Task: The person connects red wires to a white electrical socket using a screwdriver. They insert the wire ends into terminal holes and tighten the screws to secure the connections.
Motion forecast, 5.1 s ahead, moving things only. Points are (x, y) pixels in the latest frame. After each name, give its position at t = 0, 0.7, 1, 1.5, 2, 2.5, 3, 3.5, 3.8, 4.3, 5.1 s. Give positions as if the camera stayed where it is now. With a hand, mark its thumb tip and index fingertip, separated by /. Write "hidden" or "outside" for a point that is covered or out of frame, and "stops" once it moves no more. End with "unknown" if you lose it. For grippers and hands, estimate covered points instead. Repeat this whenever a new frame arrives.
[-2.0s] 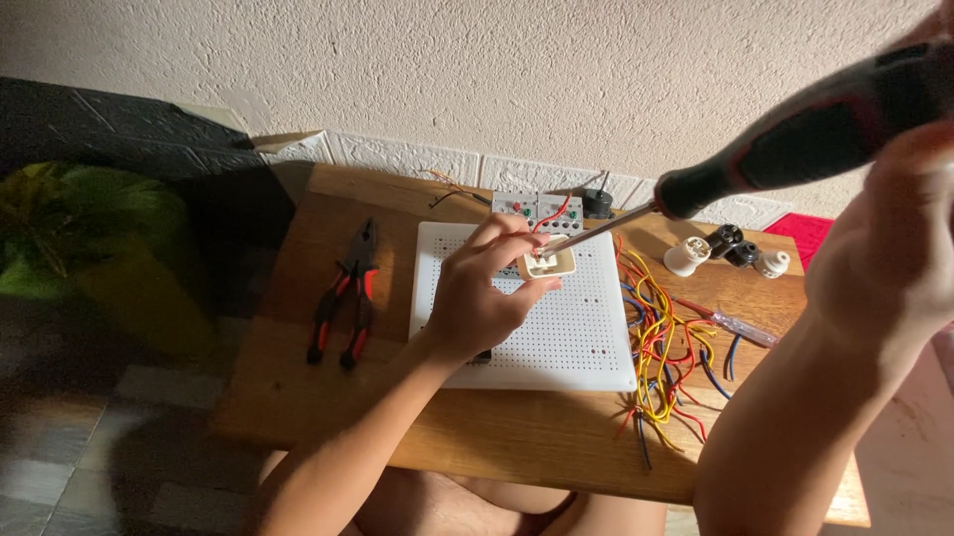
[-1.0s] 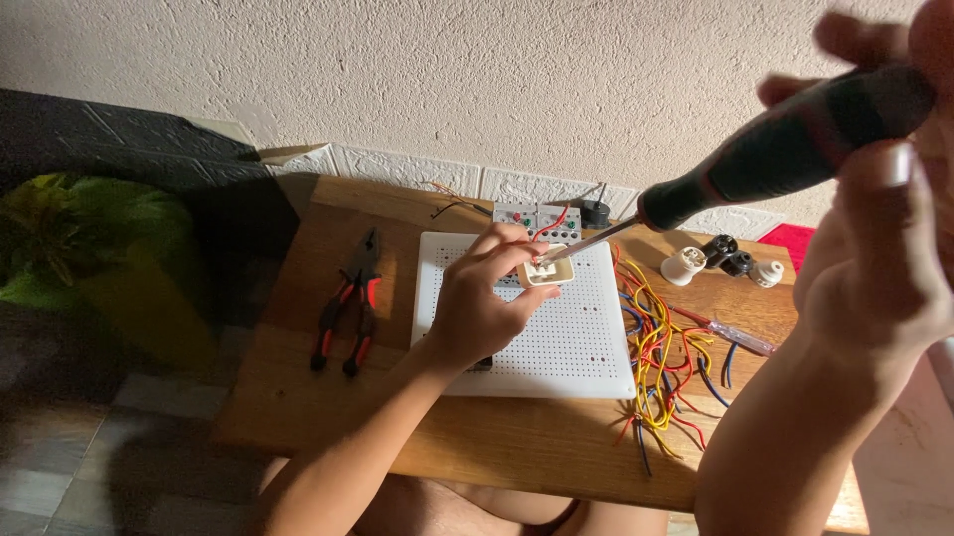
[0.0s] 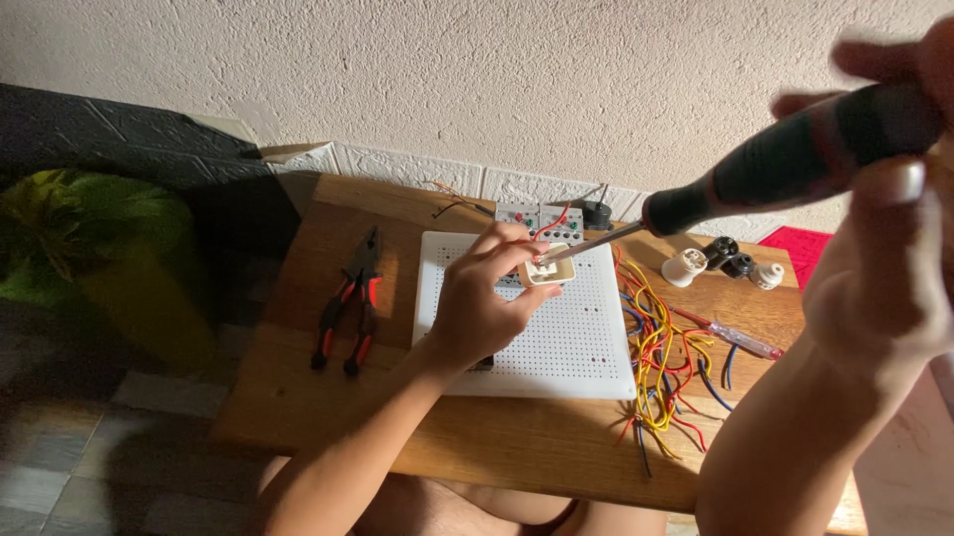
right hand: (894, 179)/(924, 50) (884, 171)/(922, 54) (877, 166)/(938, 35) (827, 173)/(931, 38) (840, 160)/(945, 25) (833, 170)/(916, 53) (833, 168)/(912, 37) (814, 157)/(914, 31) (825, 152)/(926, 31) (833, 147)/(920, 20) (823, 133)/(911, 23)

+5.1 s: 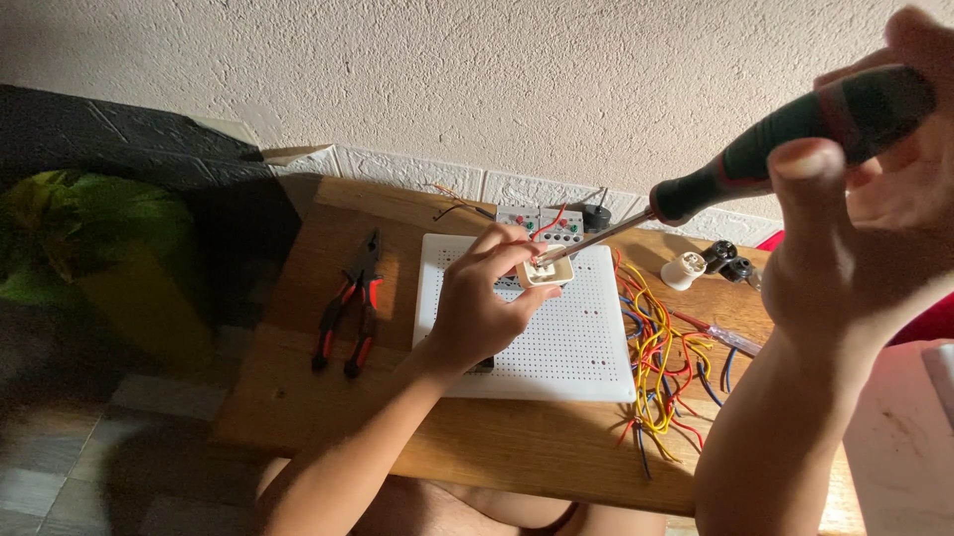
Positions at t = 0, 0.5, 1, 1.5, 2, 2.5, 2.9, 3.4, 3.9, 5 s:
right hand: (819, 137)/(904, 30) (804, 139)/(922, 35) (808, 150)/(938, 22) (825, 149)/(923, 22) (815, 151)/(931, 19) (799, 158)/(909, 40) (837, 164)/(925, 34) (857, 172)/(924, 35) (837, 147)/(923, 49) (830, 152)/(925, 56)

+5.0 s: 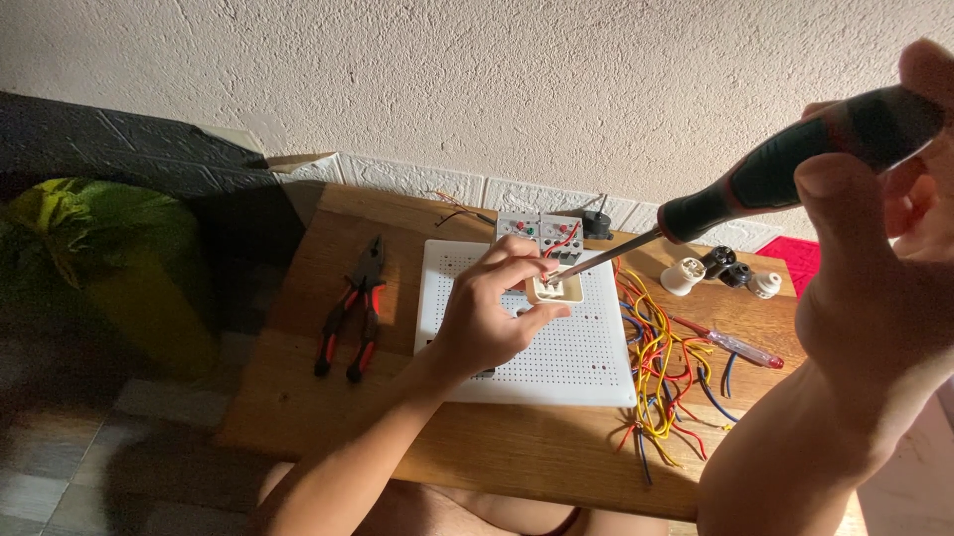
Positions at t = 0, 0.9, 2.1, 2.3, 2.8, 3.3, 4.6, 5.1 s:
green-handled screwdriver: (729, 195) (787, 191) (606, 235) (610, 234) (590, 241) (608, 242) (638, 246) (625, 258)
white electrical socket: (556, 286) (554, 268) (548, 257) (549, 249) (537, 246) (545, 246) (567, 268) (565, 279)
short red wire: (565, 241) (561, 226) (507, 295) (510, 279) (516, 243) (519, 243) hidden hidden
left hand: (569, 310)/(554, 269) (566, 296)/(537, 230) (537, 284)/(522, 268) (507, 262)/(520, 254) (495, 249)/(499, 247) (507, 253)/(511, 262) (531, 291)/(548, 278) (550, 301)/(560, 266)
right hand: (823, 159)/(913, 67) (907, 116)/(860, 115) (561, 290)/(569, 226) (565, 282)/(574, 219) (554, 279)/(562, 213) (564, 277)/(570, 216) (595, 259)/(575, 239) (591, 266)/(569, 252)

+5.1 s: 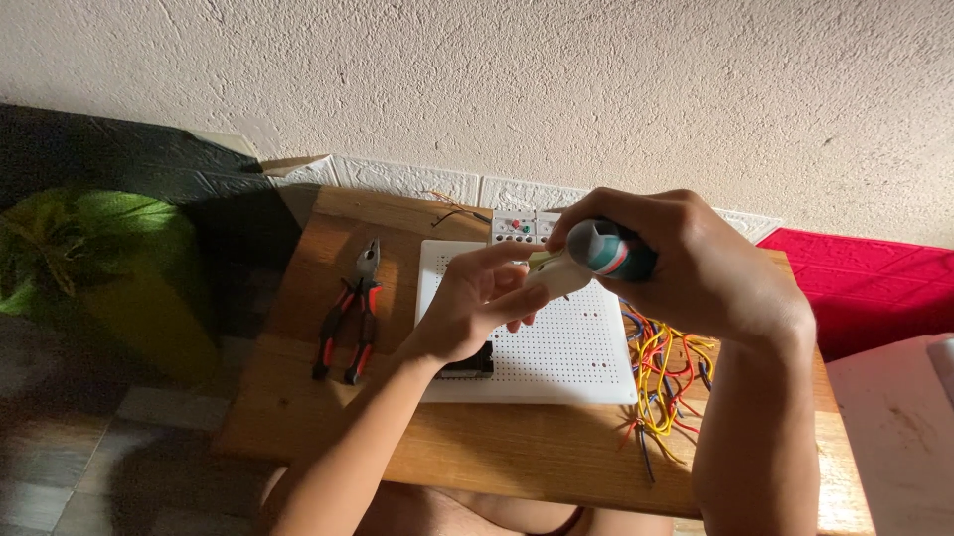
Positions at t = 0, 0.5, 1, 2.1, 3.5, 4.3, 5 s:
green-handled screwdriver: (608, 250) (631, 230) (712, 196) (596, 272) (586, 297) stops
white electrical socket: (558, 274) (561, 271) (565, 339) (556, 262) stops
left hand: (544, 297)/(554, 261) (554, 303)/(547, 266) (560, 362)/(556, 331) (555, 282)/(544, 265) (559, 283)/(547, 264) (557, 285)/(546, 262) (552, 284)/(541, 259)
right hand: (583, 260)/(560, 247) (603, 270)/(585, 228) (631, 229)/(655, 168) (584, 215)/(606, 196) (679, 343)/(664, 310) (691, 375)/(671, 340) (687, 390)/(688, 364)

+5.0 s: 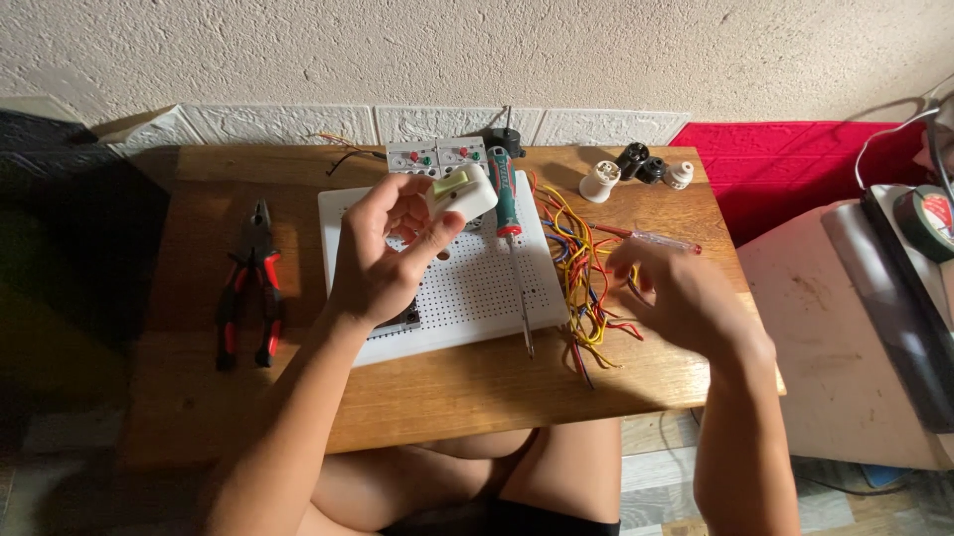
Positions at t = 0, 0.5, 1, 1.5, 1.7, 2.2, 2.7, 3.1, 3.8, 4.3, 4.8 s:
white electrical socket: (461, 195) (463, 195) (460, 195) (460, 192) (459, 192) (439, 176) (430, 175) (426, 181) (427, 182) (432, 199) (438, 211)
short red wire: hidden hidden hidden hidden hidden hidden (425, 228) (439, 235) (465, 226) (409, 245) (406, 251)
short red wire: hidden hidden hidden hidden hidden hidden (490, 226) (501, 224) (514, 143) (498, 173) (487, 175)
bunch of colored wires: (584, 277) (582, 268) (599, 283) (608, 306) (608, 305) (594, 270) stops
left hand: (458, 218)/(445, 193) (461, 221)/(448, 194) (459, 218)/(445, 193) (458, 218)/(444, 194) (458, 217)/(444, 193) (428, 190)/(437, 192) (398, 177)/(436, 184) (401, 194)/(443, 174) (414, 196)/(444, 169) (393, 195)/(449, 172) (404, 200)/(466, 182)
right hand: (615, 300)/(614, 274) (588, 330)/(596, 325) (606, 271)/(599, 276) (575, 252)/(573, 238) (572, 252)/(572, 229) (545, 171)/(538, 150) (484, 184)/(480, 172) (509, 185)/(493, 172) (503, 180)/(498, 179) (478, 201)/(477, 195) (470, 208)/(469, 201)

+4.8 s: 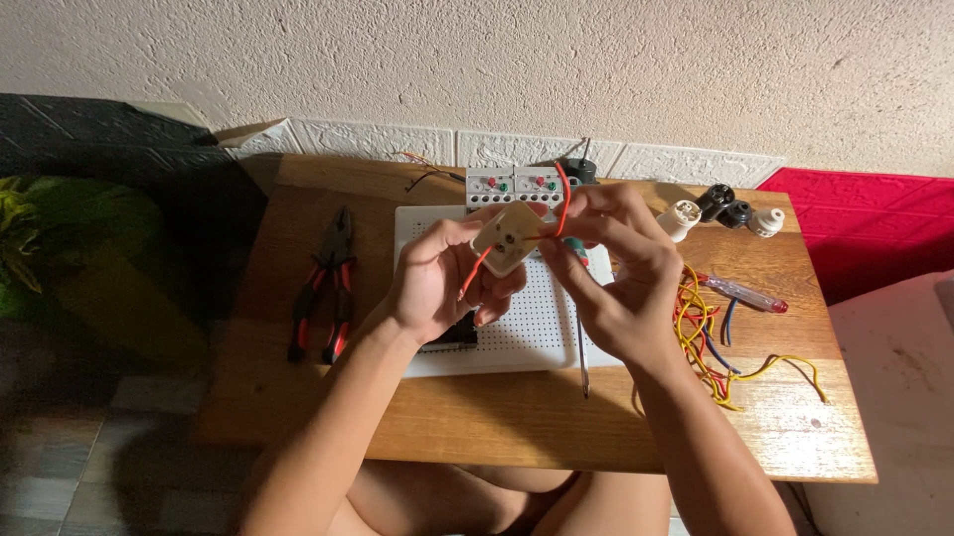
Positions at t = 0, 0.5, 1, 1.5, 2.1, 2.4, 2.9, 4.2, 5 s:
white electrical socket: (508, 237) (510, 241) (510, 230) (447, 228) (431, 236) (428, 224) (432, 221) (444, 225) (464, 266)
short red wire: (473, 272) (478, 281) (501, 286) (472, 294) (465, 297) (461, 290) (462, 291) (472, 294) hidden
short red wire: (563, 208) (550, 220) (568, 205) (496, 224) (494, 231) (487, 226) (489, 226) (480, 214) (510, 257)
left hand: (478, 224)/(539, 212) (479, 228)/(541, 216) (475, 234)/(531, 211) (509, 236)/(490, 218) (503, 233)/(480, 226) (496, 222)/(472, 217) (501, 224)/(473, 217) (521, 230)/(487, 224) (520, 266)/(494, 253)
right hand: (543, 238)/(542, 232) (533, 248)/(533, 245) (545, 233)/(544, 229) (547, 242)/(524, 266) (545, 235)/(531, 239) (540, 238)/(533, 229) (541, 236)/(531, 245) (531, 237)/(526, 244) (533, 280)/(529, 288)

